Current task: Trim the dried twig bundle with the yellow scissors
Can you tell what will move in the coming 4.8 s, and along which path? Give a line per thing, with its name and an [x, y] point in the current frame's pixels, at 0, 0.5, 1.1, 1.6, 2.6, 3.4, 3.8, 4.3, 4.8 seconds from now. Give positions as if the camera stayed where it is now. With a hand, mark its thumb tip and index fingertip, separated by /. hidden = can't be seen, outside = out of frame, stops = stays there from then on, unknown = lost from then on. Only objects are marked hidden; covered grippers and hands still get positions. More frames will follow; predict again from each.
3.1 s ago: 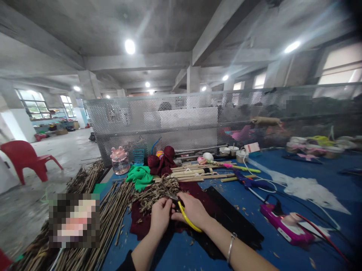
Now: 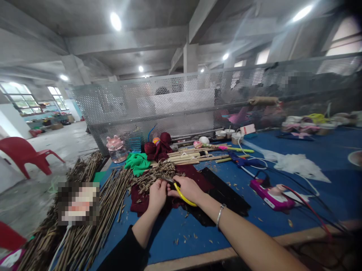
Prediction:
yellow-handled scissors: [179, 192] [181, 191] [182, 191] [192, 177] [186, 181] stops
bunch of dried twig clippings: [154, 175] [154, 175] [154, 175] [168, 177] [166, 183] [168, 179] [168, 181] stops
left hand: [167, 180]/[168, 185] [168, 181]/[168, 187] [167, 181]/[168, 185] [156, 177]/[156, 172] [156, 175]/[152, 172] [159, 180]/[159, 174] [162, 177]/[160, 176] [155, 178]/[157, 173] [151, 172]/[150, 165]

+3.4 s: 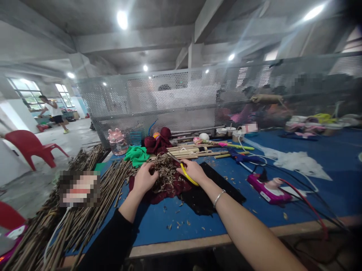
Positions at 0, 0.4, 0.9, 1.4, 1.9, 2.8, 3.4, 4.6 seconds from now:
yellow-handled scissors: [185, 172] [185, 173] [184, 172] [185, 173] [184, 173] [188, 165] [192, 164] [198, 159]
left hand: [156, 171]/[156, 166] [160, 168]/[158, 167] [153, 169]/[155, 165] [150, 163]/[148, 157] [148, 165]/[151, 161] [159, 171]/[165, 169] [168, 169]/[166, 171] [163, 164]/[158, 164]
right hand: [178, 170]/[180, 163] [178, 170]/[180, 164] [177, 170]/[180, 164] [178, 170]/[180, 164] [177, 170]/[179, 163] [177, 163]/[177, 162] [182, 162]/[182, 158] [187, 157]/[189, 154]

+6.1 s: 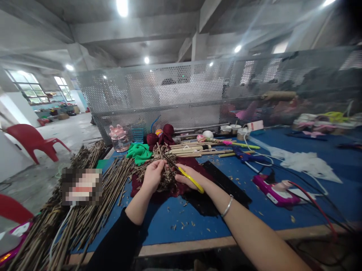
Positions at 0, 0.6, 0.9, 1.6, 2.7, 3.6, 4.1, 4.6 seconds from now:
left hand: [165, 160]/[167, 163] [164, 159]/[165, 164] [166, 161]/[168, 166] [178, 169]/[181, 171] [170, 165]/[168, 168] [171, 165]/[172, 167] [164, 162]/[164, 166] [167, 162]/[167, 164]
right hand: [174, 178]/[172, 169] [175, 177]/[173, 172] [171, 177]/[174, 168] [172, 174]/[174, 167] [174, 181]/[176, 168] [175, 172]/[177, 162] [176, 173]/[178, 160] [178, 167]/[178, 160]

